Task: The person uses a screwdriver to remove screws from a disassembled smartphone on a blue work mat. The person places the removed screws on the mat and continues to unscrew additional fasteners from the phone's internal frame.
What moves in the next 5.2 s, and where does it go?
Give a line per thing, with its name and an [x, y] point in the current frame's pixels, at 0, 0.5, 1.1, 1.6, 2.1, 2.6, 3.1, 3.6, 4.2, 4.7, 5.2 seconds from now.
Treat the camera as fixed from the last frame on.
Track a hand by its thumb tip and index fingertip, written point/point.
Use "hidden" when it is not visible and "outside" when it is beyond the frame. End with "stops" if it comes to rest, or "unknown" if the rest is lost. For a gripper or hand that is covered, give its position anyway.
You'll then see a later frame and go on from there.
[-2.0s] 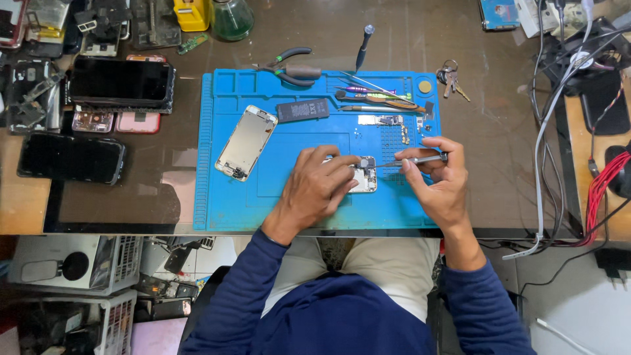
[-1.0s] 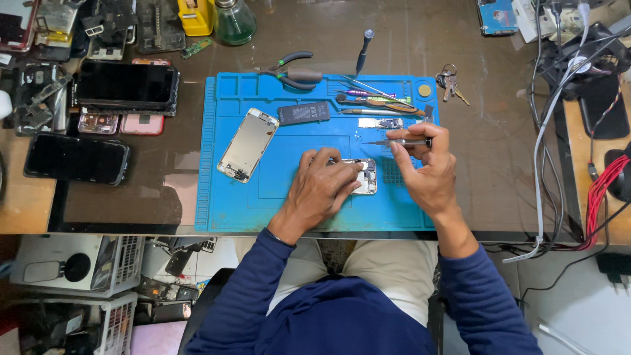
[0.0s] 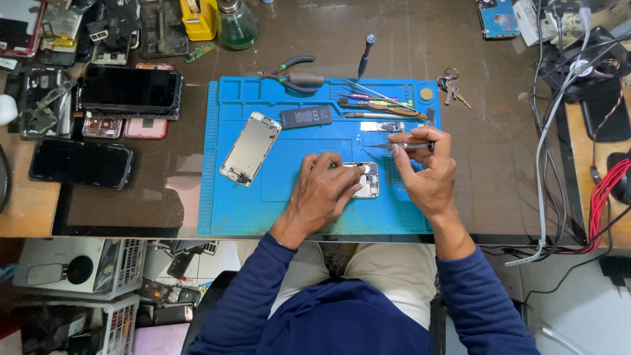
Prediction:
silver precision screwdriver: [405, 146] [398, 143] [411, 142] [417, 139] [417, 137] [419, 137] [421, 140] [424, 178] [422, 179] stops
left hand: [360, 185]/[353, 185] [362, 185]/[353, 184] [360, 185]/[357, 183] [350, 144]/[352, 142] [359, 149]/[361, 138] [363, 146]/[363, 141] [361, 147]/[363, 141] [362, 194]/[364, 176] [367, 203]/[366, 174] stops
right hand: [397, 149]/[416, 134] [391, 145]/[407, 134] [402, 145]/[421, 131] [409, 137]/[430, 126] [409, 135]/[428, 125] [410, 136]/[430, 125] [412, 139]/[433, 126] [417, 180]/[440, 165] [414, 181]/[436, 166] [412, 181]/[433, 167] [410, 181]/[431, 167]

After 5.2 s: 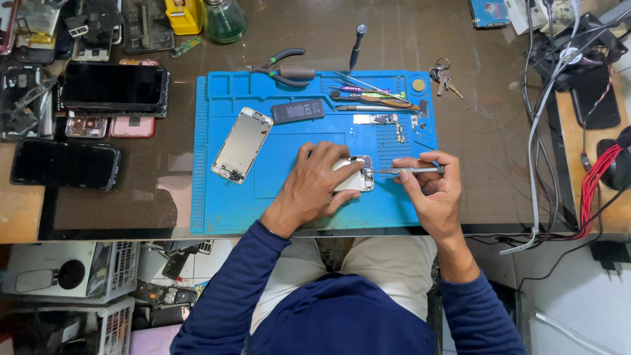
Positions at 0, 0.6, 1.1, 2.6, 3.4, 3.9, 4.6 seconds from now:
silver precision screwdriver: [411, 171] [409, 173] [379, 173] [376, 166] [478, 135] [480, 146] [407, 121]
right hand: [403, 174]/[424, 158] [402, 176]/[423, 162] [376, 176]/[372, 167] [376, 171]/[369, 151] [471, 129]/[501, 123] [474, 141]/[506, 131] [402, 124]/[417, 107]

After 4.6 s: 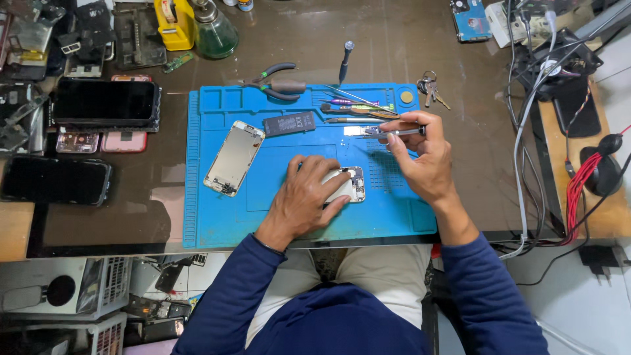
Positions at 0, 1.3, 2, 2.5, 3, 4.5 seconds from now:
silver precision screwdriver: [396, 133] [385, 139] [383, 138] [383, 138] [389, 145] [399, 137]
left hand: [349, 197]/[349, 176] [346, 191]/[345, 175] [345, 189]/[344, 175] stops
right hand: [391, 136]/[406, 119] [382, 142]/[395, 126] [381, 141]/[393, 124] [382, 141]/[395, 124] [387, 145]/[401, 126] [396, 138]/[412, 121]

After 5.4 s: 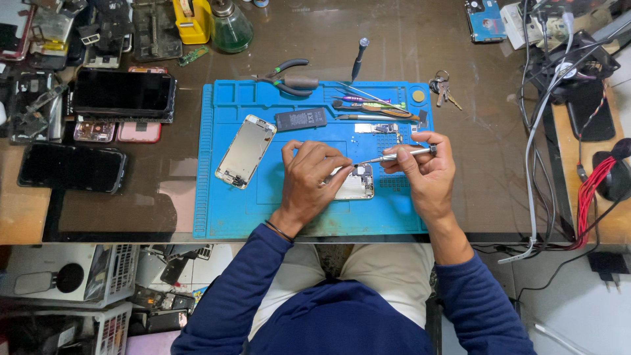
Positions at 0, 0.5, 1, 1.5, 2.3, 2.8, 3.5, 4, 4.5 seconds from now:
silver precision screwdriver: [399, 156] [398, 157] [405, 156] [411, 168] [412, 166] [411, 167] [409, 165] [387, 162] [390, 154]
left hand: [352, 164]/[351, 164] [351, 164]/[350, 164] [354, 171]/[351, 161] [366, 192]/[363, 173] [367, 191]/[367, 170] [362, 187]/[366, 172] stops
right hand: [402, 151]/[416, 138] [401, 154]/[415, 139] [405, 156]/[422, 139] [403, 167]/[424, 151] [406, 164]/[427, 149] [406, 164]/[425, 149] [404, 164]/[423, 149] [385, 163]/[382, 149] [385, 156]/[391, 145]

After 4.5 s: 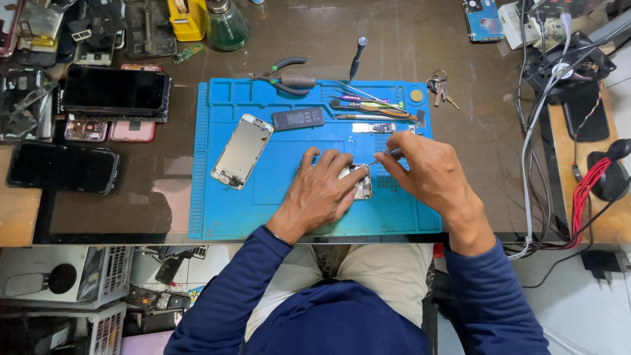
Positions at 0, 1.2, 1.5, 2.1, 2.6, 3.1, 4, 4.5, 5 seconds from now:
silver precision screwdriver: [388, 155] [400, 144] [401, 138] [402, 134] [391, 136] [404, 134] [404, 137] [409, 138] [408, 161]
left hand: [356, 187]/[364, 170] [358, 187]/[363, 172] [350, 170]/[353, 161] [343, 145]/[343, 143] [345, 146]/[344, 142] [353, 147]/[353, 143] [357, 144]/[353, 141] [363, 154]/[350, 133] [367, 204]/[363, 170]
right hand: [383, 156]/[389, 146] [388, 146]/[402, 125] [394, 136]/[412, 123] [395, 134]/[413, 122] [386, 136]/[401, 123] [396, 134]/[416, 121] [393, 139]/[413, 124] [399, 139]/[419, 123] [398, 161]/[415, 144]

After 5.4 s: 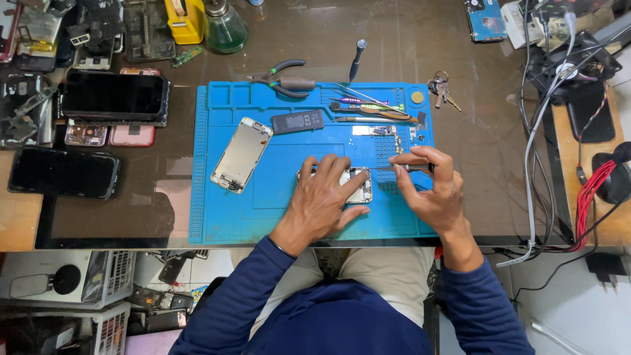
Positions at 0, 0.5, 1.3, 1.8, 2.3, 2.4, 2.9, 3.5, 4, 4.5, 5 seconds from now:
silver precision screwdriver: [406, 167] [405, 168] [383, 161] [384, 160] [382, 160] [384, 159] [377, 162] [380, 161] [380, 161] [383, 157] [387, 158]
right hand: [396, 166]/[411, 149] [396, 167]/[410, 150] [375, 167]/[371, 143] [381, 167]/[382, 153] [379, 167]/[378, 156] [374, 165]/[380, 151] [376, 168]/[369, 156] [375, 168]/[377, 150] [381, 166]/[380, 157] [374, 164]/[380, 147] [385, 161]/[379, 128]

